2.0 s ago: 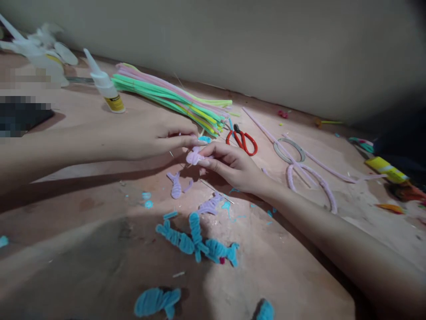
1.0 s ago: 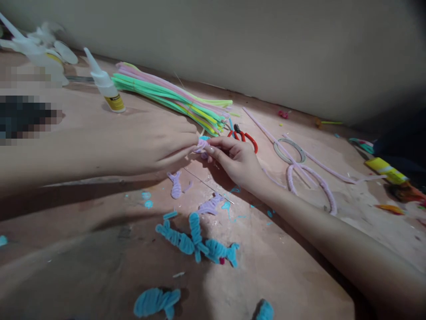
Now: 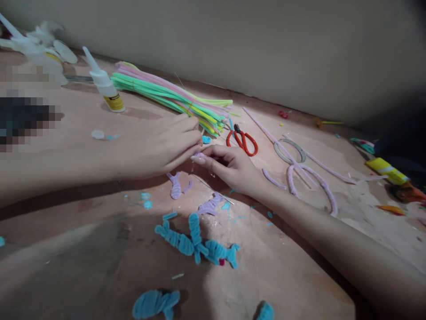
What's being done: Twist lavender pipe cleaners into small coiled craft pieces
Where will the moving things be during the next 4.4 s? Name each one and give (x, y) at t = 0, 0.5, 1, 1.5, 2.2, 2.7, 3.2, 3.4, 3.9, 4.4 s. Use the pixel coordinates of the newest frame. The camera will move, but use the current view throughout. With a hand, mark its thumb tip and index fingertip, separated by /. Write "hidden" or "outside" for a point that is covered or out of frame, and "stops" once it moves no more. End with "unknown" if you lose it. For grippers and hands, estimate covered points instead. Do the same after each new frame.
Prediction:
small coiled lavender pipe cleaner piece: (198, 156) (201, 154) (202, 151) (207, 152) (203, 144) (206, 137) (204, 137) (205, 136) (208, 142) (207, 147)
red-handled scissors: (241, 140) (241, 140) (241, 140) (241, 140) (241, 138) (242, 136) (259, 123) (268, 107) (226, 151) (224, 154)
left hand: (203, 151)/(184, 157) (208, 145)/(191, 159) (202, 137)/(187, 151) (206, 143)/(190, 155) (208, 142)/(196, 158) (208, 139)/(199, 157) (206, 141)/(200, 153) (206, 141)/(204, 154) (210, 146)/(201, 158) (209, 147)/(198, 159)
right hand: (192, 159)/(192, 168) (195, 164)/(193, 162) (205, 150)/(200, 168) (212, 137)/(204, 168) (232, 145)/(242, 140) (245, 145)/(250, 143) (257, 134)/(255, 122) (257, 117)/(266, 102) (217, 162)/(225, 150) (212, 159)/(230, 156)

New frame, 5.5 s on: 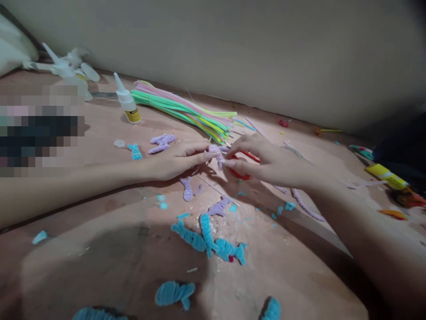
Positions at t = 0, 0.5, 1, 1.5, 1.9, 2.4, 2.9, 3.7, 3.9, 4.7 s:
small coiled lavender pipe cleaner piece: (216, 153) (213, 158) (208, 156) (207, 186) stops
long lavender pipe cleaner: hidden hidden hidden hidden hidden (233, 119) (242, 111) hidden (344, 105) (246, 132)
left hand: (219, 155)/(211, 167) (215, 153)/(202, 165) (214, 147)/(207, 165) (221, 163)/(210, 168) (217, 139)/(225, 123) (217, 142)/(225, 122) (217, 125)/(218, 120) (218, 133)/(216, 133) (211, 149)/(207, 156) (204, 159)/(204, 165)
right hand: (225, 162)/(233, 166) (208, 166)/(214, 180) (230, 139)/(222, 169) (230, 135)/(231, 125) (231, 125)/(227, 128) (245, 110)/(255, 124) (334, 59)/(323, 100) unknown

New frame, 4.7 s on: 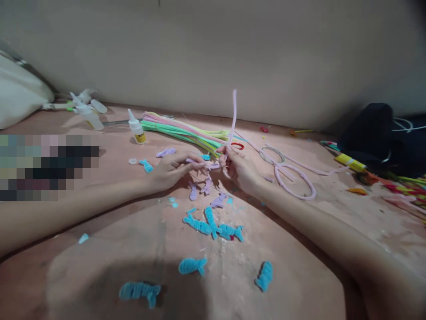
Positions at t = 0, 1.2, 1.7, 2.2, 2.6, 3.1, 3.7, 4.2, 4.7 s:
long lavender pipe cleaner: (230, 142) (192, 143) (187, 149) (178, 152) (178, 151) (179, 153) (184, 157) (191, 151) (189, 151)
left hand: (203, 165)/(203, 170) (205, 151)/(206, 159) (203, 148)/(202, 159) (207, 156)/(203, 167) (207, 157)/(204, 166) (208, 159)/(204, 166) (213, 169)/(201, 179) (215, 170)/(204, 176) (210, 166)/(197, 171)
right hand: (222, 145)/(217, 155) (205, 170)/(211, 175) (207, 168)/(211, 172) (205, 175)/(209, 178) (205, 169)/(207, 174) (200, 176)/(207, 194) (198, 182)/(197, 193) (195, 186)/(196, 199) (202, 172)/(202, 196)

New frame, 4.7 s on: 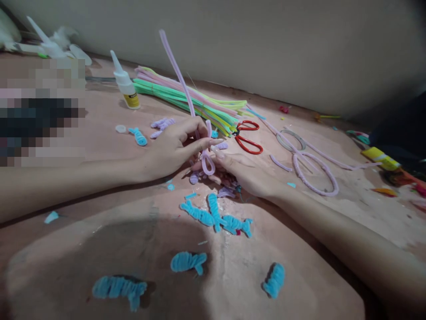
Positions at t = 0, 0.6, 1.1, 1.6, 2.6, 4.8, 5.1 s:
long lavender pipe cleaner: (193, 116) (189, 132) (195, 127) (208, 119) (217, 125) (198, 133) (202, 129)
left hand: (219, 140)/(201, 147) (224, 143)/(213, 123) (215, 150)/(216, 141) (228, 132)/(204, 151) (219, 139)/(211, 155) unknown
right hand: (209, 148)/(204, 179) (202, 157)/(208, 176) (215, 154)/(224, 175) (213, 139)/(212, 156) (218, 140)/(211, 150) (211, 150)/(225, 175) (212, 148)/(212, 166)

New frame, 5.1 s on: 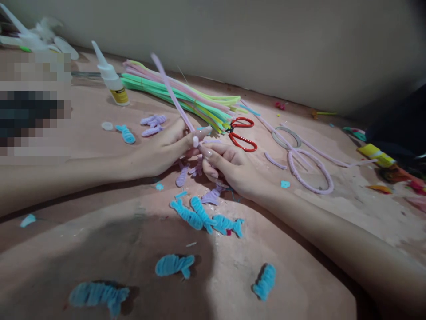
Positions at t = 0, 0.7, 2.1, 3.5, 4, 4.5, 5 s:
long lavender pipe cleaner: (188, 124) (184, 125) (198, 124) (224, 120) (207, 124) stops
right hand: (198, 145)/(201, 164) (195, 171)/(201, 171) (207, 154)/(200, 156) (212, 127)/(208, 141) (208, 136)/(213, 140) (205, 138)/(210, 138) (211, 133)/(212, 135)

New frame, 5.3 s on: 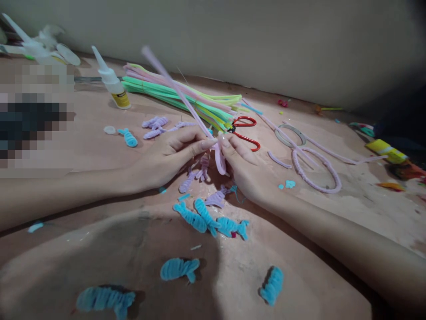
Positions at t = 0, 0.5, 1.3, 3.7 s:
long lavender pipe cleaner: (204, 127) (212, 129) (206, 129) (210, 137)
left hand: (214, 142)/(205, 158) (211, 151)/(204, 163) (206, 156)/(209, 153) (223, 155)/(217, 165)
right hand: (217, 132)/(214, 148) (209, 146)/(216, 169) (210, 145)/(215, 174) (203, 161)/(190, 171)

